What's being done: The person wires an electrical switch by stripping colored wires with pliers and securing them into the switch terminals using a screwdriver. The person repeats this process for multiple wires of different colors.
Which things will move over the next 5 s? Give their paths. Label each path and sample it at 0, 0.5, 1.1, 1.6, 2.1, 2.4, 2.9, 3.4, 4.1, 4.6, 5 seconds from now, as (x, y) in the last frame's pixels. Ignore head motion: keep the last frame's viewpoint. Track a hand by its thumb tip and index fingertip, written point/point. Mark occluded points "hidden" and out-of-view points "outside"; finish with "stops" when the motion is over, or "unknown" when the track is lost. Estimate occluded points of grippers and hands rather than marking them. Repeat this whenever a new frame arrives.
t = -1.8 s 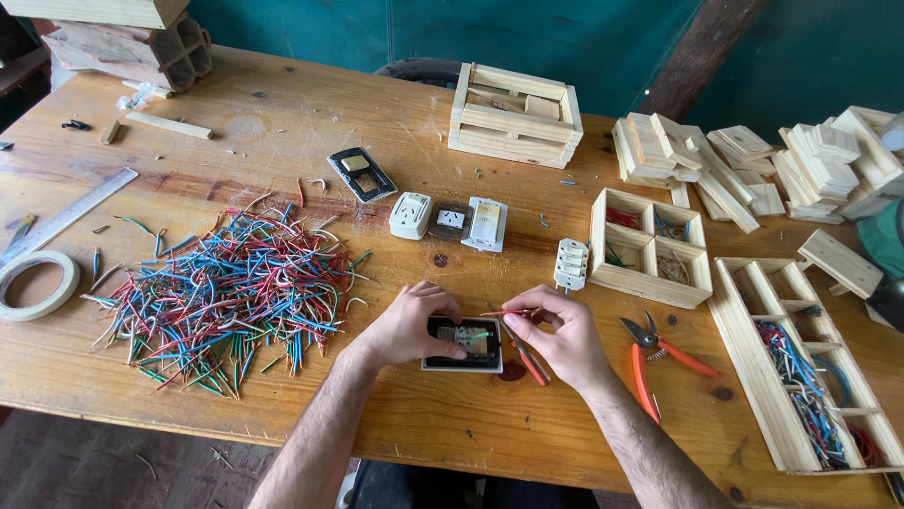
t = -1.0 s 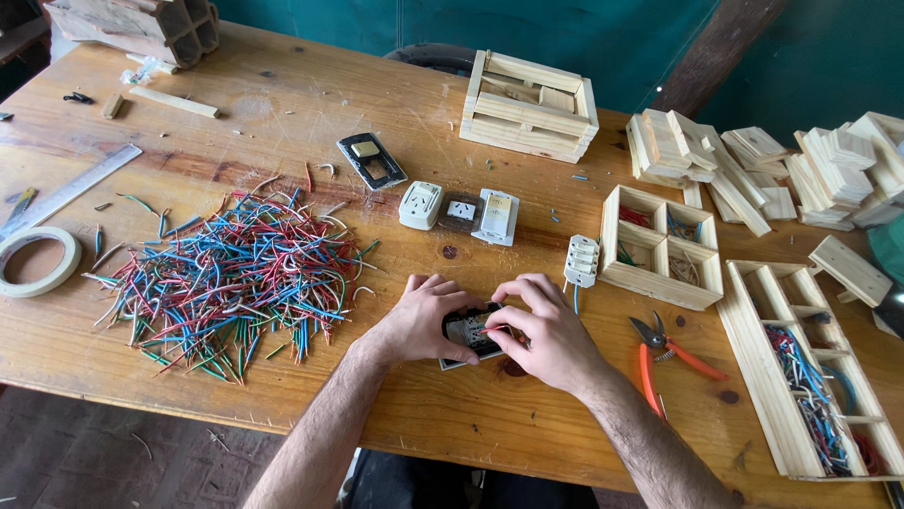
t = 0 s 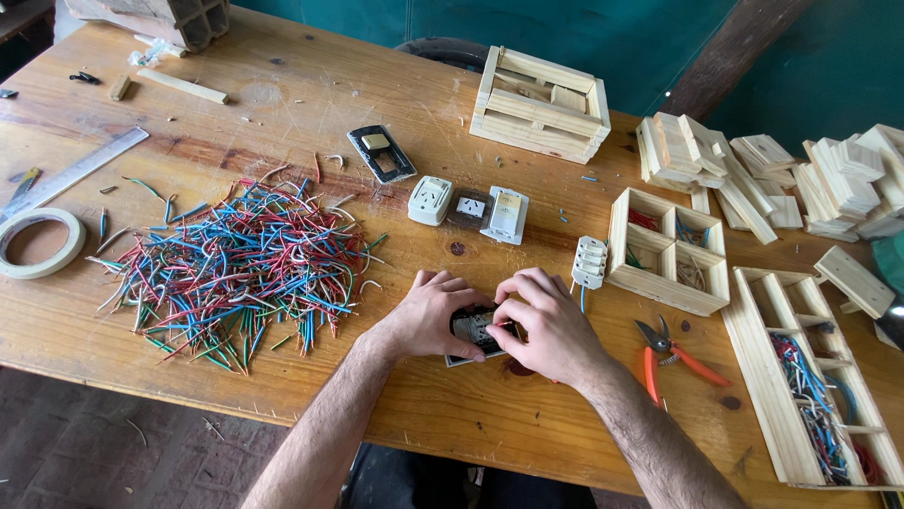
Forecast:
orange-handled screwdriver: (542, 348) (542, 348) (542, 348) (542, 348) (542, 348) (542, 348) (542, 348) (542, 348) (553, 365) (541, 362) (540, 358)
left hand: (487, 367)/(484, 307) (486, 366)/(482, 309) (487, 368)/(477, 310) (489, 366)/(477, 310) (483, 349)/(482, 316) (484, 350)/(479, 320) (484, 350)/(478, 321) (481, 351)/(475, 321) (471, 339)/(478, 316) (472, 341)/(468, 319) (472, 344)/(470, 322)
right hand: (496, 325)/(506, 327) (491, 324)/(502, 327) (489, 323)/(487, 310) (493, 323)/(493, 318) (502, 339)/(499, 332) (509, 332)/(506, 331) (517, 334)/(518, 335) (525, 336)/(528, 309) (550, 372)/(550, 370) (529, 367)/(531, 361) (528, 368)/(530, 363)

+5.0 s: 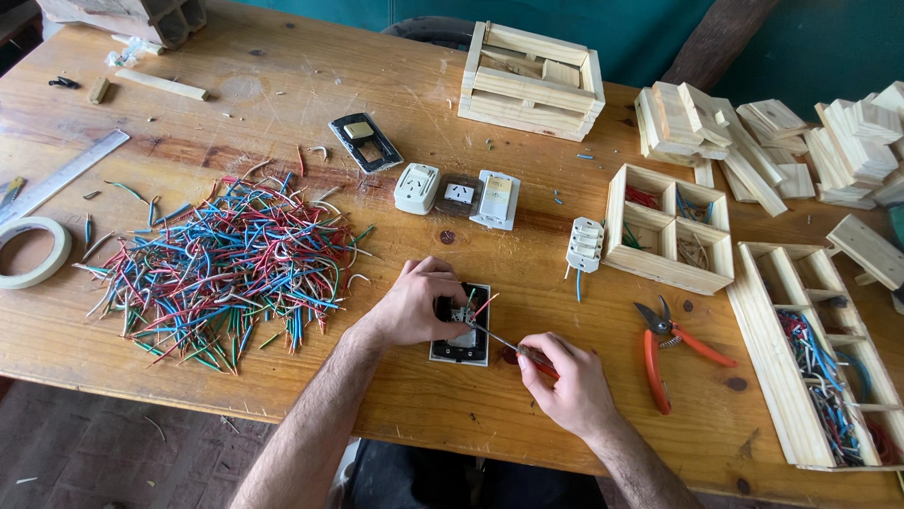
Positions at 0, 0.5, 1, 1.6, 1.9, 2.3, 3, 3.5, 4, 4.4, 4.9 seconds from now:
black switch plate with white rim: (460, 324) (462, 324) (461, 322) (460, 321) (458, 322) (459, 320) (458, 320) (458, 318) (476, 299) (474, 302) (476, 307)
short red wire: (484, 305) (486, 306) (486, 305) (485, 304) (484, 305) (484, 303) (484, 304) (482, 300) (495, 315) (482, 328) (469, 342)
orange-handled screwdriver: (523, 351) (520, 344) (515, 334) (511, 329) (502, 331) (500, 330) (502, 335) (500, 333) (524, 331) (515, 335) (523, 339)
left hand: (466, 334)/(463, 312) (465, 331)/(461, 312) (466, 331)/(461, 311) (466, 332)/(461, 312) (465, 333)/(459, 311) (466, 331)/(460, 309) (466, 330)/(460, 309) (468, 326)/(462, 306) (483, 315)/(485, 296) (483, 320)/(483, 301) (485, 324)/(484, 305)
right hand: (521, 357)/(524, 352) (515, 365)/(524, 347) (504, 368)/(521, 349) (504, 353)/(521, 343) (501, 356)/(507, 363) (502, 356)/(505, 343) (507, 345)/(509, 345) (502, 348)/(517, 350) (526, 356)/(539, 334) (526, 351)/(536, 341) (529, 356)/(542, 345)

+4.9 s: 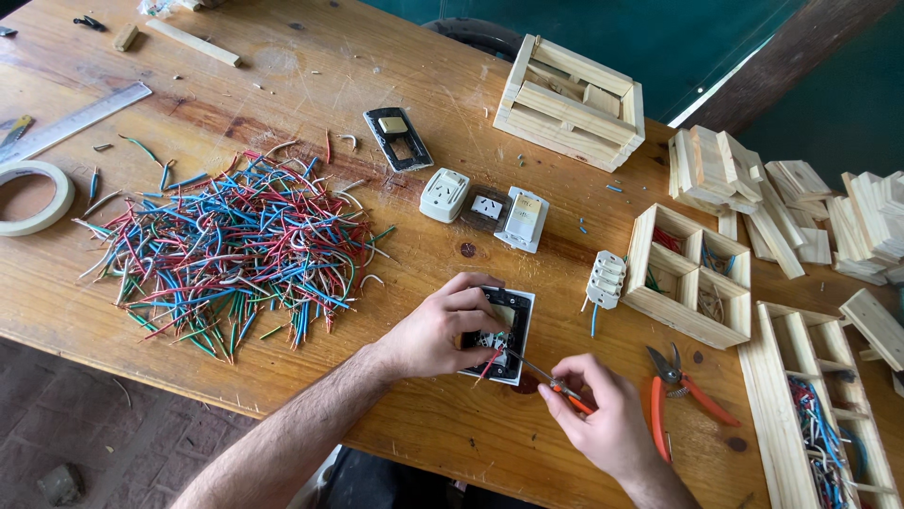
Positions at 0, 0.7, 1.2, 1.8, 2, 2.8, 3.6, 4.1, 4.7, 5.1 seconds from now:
black switch plate with white rim: (496, 334) (484, 342) (480, 342) (496, 330) (492, 326) (475, 336) (486, 334) (484, 334) (475, 336) (480, 329)
short red wire: (486, 370) (488, 365) (477, 401) (477, 401) (490, 387) (535, 335) (517, 331) (509, 327) (497, 331) (487, 356)
orange-handled screwdriver: (554, 383) (556, 379) (568, 385) (597, 370) stops
left hand: (503, 353)/(505, 333) (495, 353)/(502, 327) (490, 356)/(494, 329) (501, 351)/(506, 327) (499, 347)/(501, 325) (486, 344)/(484, 318) (508, 344)/(504, 346) (485, 317)/(485, 295) (481, 341)/(475, 321) (487, 338)/(480, 318)
right hand: (542, 391)/(557, 383) (534, 386)/(550, 379) (531, 390)/(542, 376) (517, 390)/(521, 377) (489, 405)/(474, 393) (538, 337)/(537, 332) (515, 336)/(511, 331) (513, 329)/(514, 324) (500, 337)/(493, 332) (496, 354)/(489, 350)

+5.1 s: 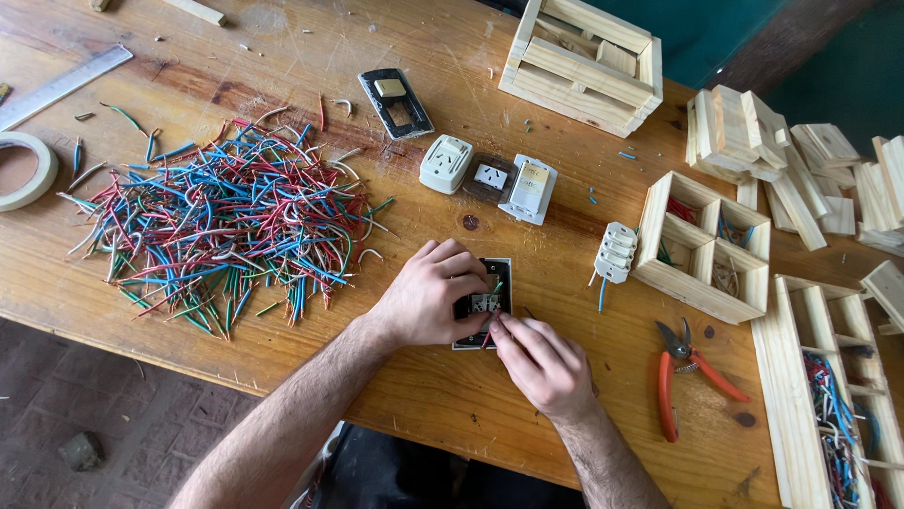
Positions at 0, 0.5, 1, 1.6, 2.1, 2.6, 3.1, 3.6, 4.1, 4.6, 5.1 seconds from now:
short red wire: (489, 334) (481, 336) (486, 326) (493, 315) (511, 315) (515, 310) stops
left hand: (489, 314)/(482, 293) (495, 313)/(481, 296) (490, 306)/(478, 288) (492, 296)/(487, 268) (509, 310)/(504, 308) (503, 310)/(501, 306) (485, 321)/(484, 281) (486, 309)/(485, 288) (490, 309)/(491, 289) (500, 310)/(498, 287) (501, 306)/(500, 285)
right hand: (498, 331)/(490, 327) (491, 327)/(489, 322) (477, 333)/(488, 322) (495, 318)/(501, 312) (510, 319)/(513, 314) (521, 316)/(520, 313) (522, 309)/(516, 304) (525, 312)/(514, 306) stops

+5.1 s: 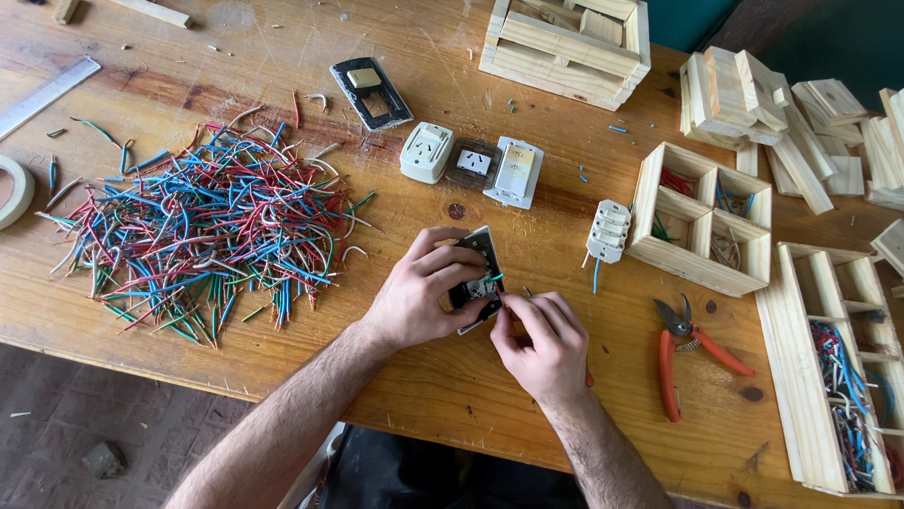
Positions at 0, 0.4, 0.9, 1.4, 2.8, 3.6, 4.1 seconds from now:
short red wire: (499, 294) (497, 297) (498, 296) (503, 292) (510, 280) (487, 271) (493, 281)
orange-handled screwdriver: (544, 325) (544, 325) (544, 325) (544, 325) hidden (574, 338) (562, 337)
left hand: (488, 296)/(485, 274) (488, 297)/(485, 278) (489, 297)/(486, 278) (488, 299)/(487, 278) (489, 302)/(487, 278) (473, 295)/(476, 268) (477, 310)/(469, 286)
right hand: (509, 306)/(501, 297) (511, 306)/(501, 301) (514, 306)/(499, 299) (517, 291)/(510, 283) (501, 292)/(514, 257) (537, 341)/(566, 329) (543, 342)/(557, 326)

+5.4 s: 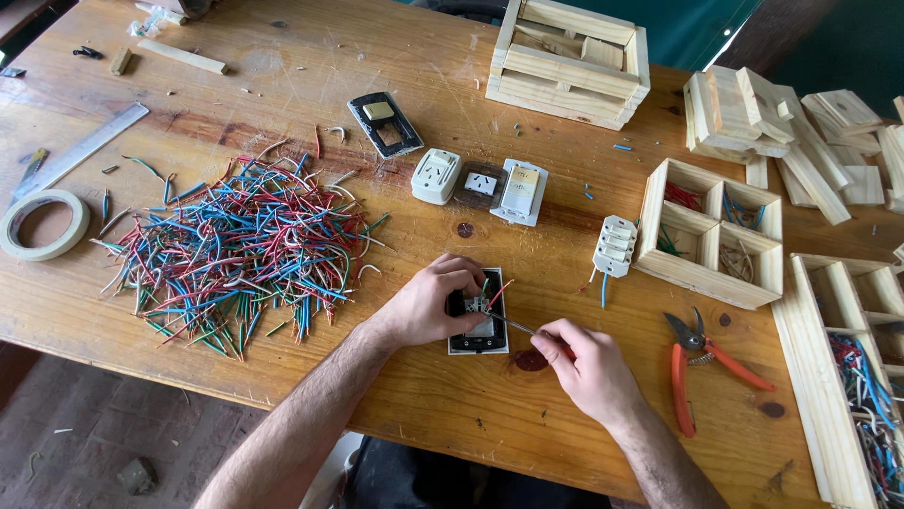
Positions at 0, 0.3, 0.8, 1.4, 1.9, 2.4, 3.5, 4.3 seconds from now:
orange-handled screwdriver: (541, 335) (539, 338) (536, 337) (551, 328) (528, 312) (528, 312) (528, 312) hidden
left hand: (485, 318)/(467, 302) (484, 317)/(468, 300) (483, 318)/(467, 302) (484, 318)/(469, 301) (486, 320)/(475, 300) (487, 322)/(477, 302) (437, 315)/(424, 322) (266, 325)/(245, 365)
right hand: (535, 344)/(540, 339) (531, 346)/(544, 331) (529, 349)/(543, 335) (545, 336)/(553, 317) (494, 304)/(491, 301) (493, 304)/(494, 302) (508, 330)/(508, 323) (361, 307)/(363, 307)

